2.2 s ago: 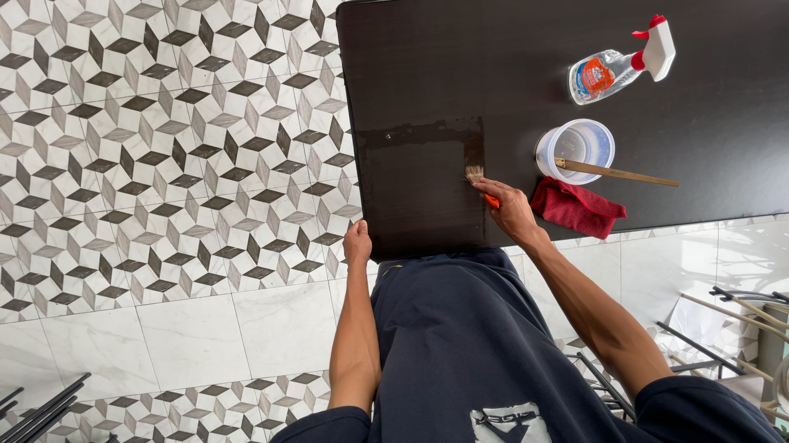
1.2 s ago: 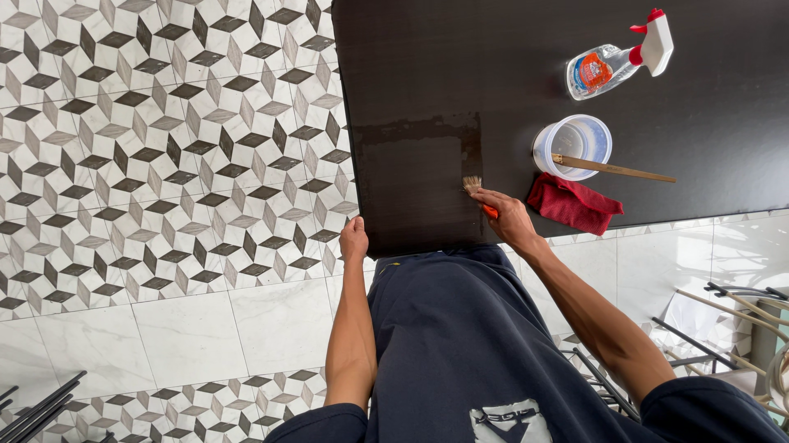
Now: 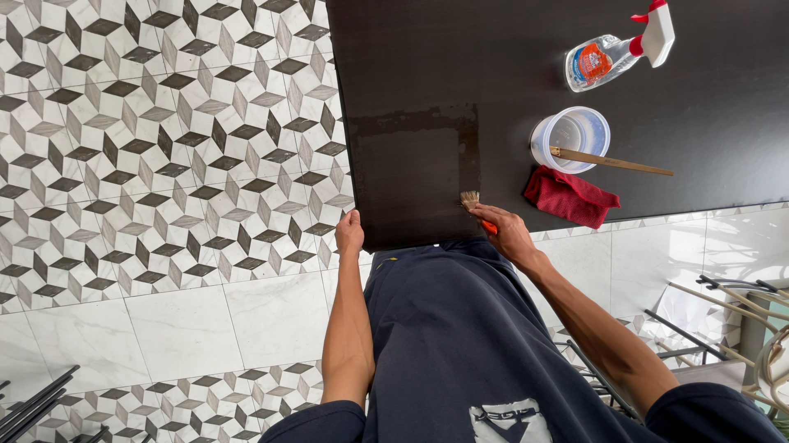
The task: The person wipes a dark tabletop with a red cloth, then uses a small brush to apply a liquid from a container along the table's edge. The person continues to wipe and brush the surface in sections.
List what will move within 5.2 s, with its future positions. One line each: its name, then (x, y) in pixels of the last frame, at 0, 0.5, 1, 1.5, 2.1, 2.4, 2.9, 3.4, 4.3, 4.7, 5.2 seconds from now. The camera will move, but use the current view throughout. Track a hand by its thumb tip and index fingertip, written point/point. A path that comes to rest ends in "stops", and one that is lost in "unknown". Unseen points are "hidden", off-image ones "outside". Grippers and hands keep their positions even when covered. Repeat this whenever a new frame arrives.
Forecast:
small orange-handled brush: (480, 213) (480, 224) (480, 232) (479, 239) (477, 227) (446, 225) (432, 227) (440, 227) (465, 226) (477, 225) (490, 227)
right hand: (481, 223)/(470, 210) (489, 238)/(471, 220) (485, 247)/(471, 230) (485, 255)/(470, 238) (473, 232)/(469, 223) (447, 223)/(440, 219) (431, 227)/(425, 226) (440, 228)/(434, 226) (466, 226)/(460, 224) (478, 226)/(473, 223) (492, 227)/(487, 224)

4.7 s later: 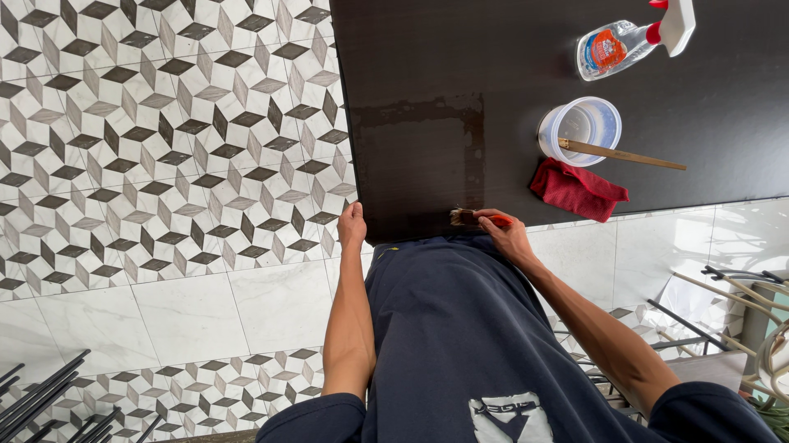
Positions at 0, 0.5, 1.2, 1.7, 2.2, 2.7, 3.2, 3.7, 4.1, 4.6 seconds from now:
small orange-handled brush: (480, 218) (493, 219) (451, 225) (404, 218) (381, 220) (363, 223) (360, 224) (384, 191) (388, 205) (389, 194)
left hand: (358, 202)/(358, 201) (358, 204)/(359, 202) (362, 201)/(363, 202) (363, 211)/(369, 207) (364, 214)/(368, 209) (367, 217)/(369, 209) (367, 218)/(374, 214) (366, 199)/(367, 194) stops
right hand: (481, 219)/(476, 215) (495, 220)/(490, 217) (444, 228)/(442, 222) (406, 222)/(404, 215) (385, 225)/(382, 218) (366, 226)/(362, 217) (360, 227)/(359, 219) (382, 198)/(376, 195) (385, 210)/(381, 203) (385, 197)/(382, 192)

